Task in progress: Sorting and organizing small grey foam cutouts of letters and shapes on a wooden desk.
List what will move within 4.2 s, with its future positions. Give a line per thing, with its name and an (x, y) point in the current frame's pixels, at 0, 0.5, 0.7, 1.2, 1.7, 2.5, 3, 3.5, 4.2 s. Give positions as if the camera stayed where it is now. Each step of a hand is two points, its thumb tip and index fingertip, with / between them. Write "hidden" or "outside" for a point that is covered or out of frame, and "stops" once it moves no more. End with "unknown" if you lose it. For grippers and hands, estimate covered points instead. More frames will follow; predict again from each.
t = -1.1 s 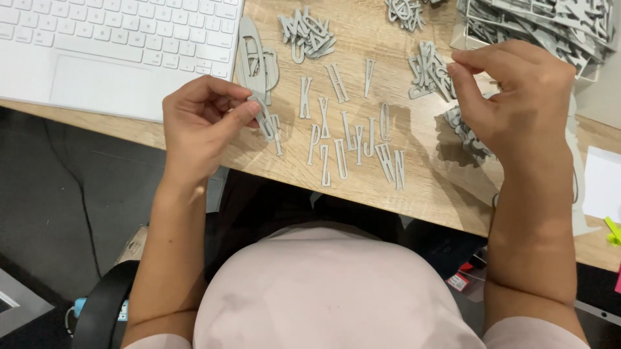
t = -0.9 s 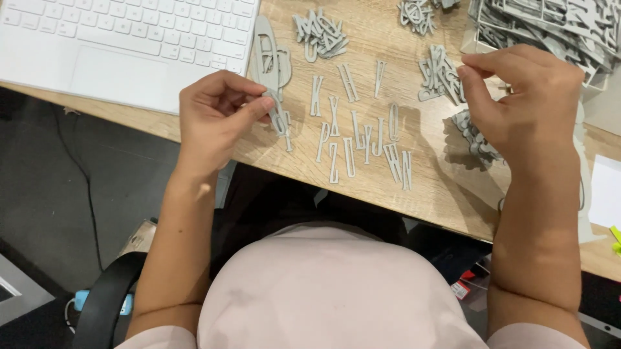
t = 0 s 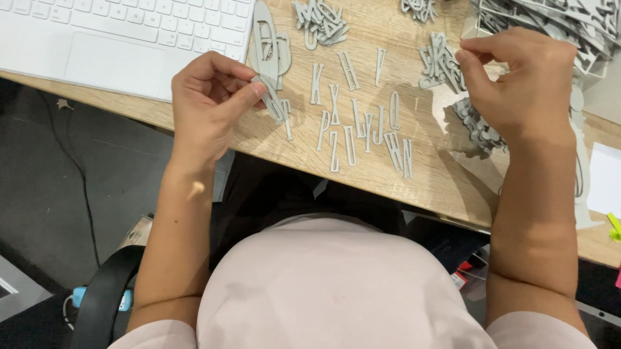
small stack of grey foam letters: (270, 99) (270, 96) (270, 96) (269, 97) (273, 96) (274, 99) (274, 98) (279, 95) (341, 92)
grey foam letter H: (348, 71) (348, 71) (348, 71) (348, 71) (348, 71) (355, 68) (356, 69) (360, 62) (337, 85)
left hand: (265, 83)/(252, 79) (264, 84)/(253, 73) (264, 84)/(253, 74) (263, 84)/(252, 74) (266, 85)/(255, 75) (267, 88)/(255, 80) (267, 88)/(255, 79) (272, 87)/(261, 75) (343, 78)/(330, 61)
right hand: (464, 50)/(462, 46) (462, 55)/(457, 49) (454, 70)/(446, 60) (459, 71)/(439, 68) (401, 79)/(390, 67) (356, 87)/(362, 55) (353, 87)/(352, 51) (356, 66)/(358, 44) (341, 60)/(351, 46)

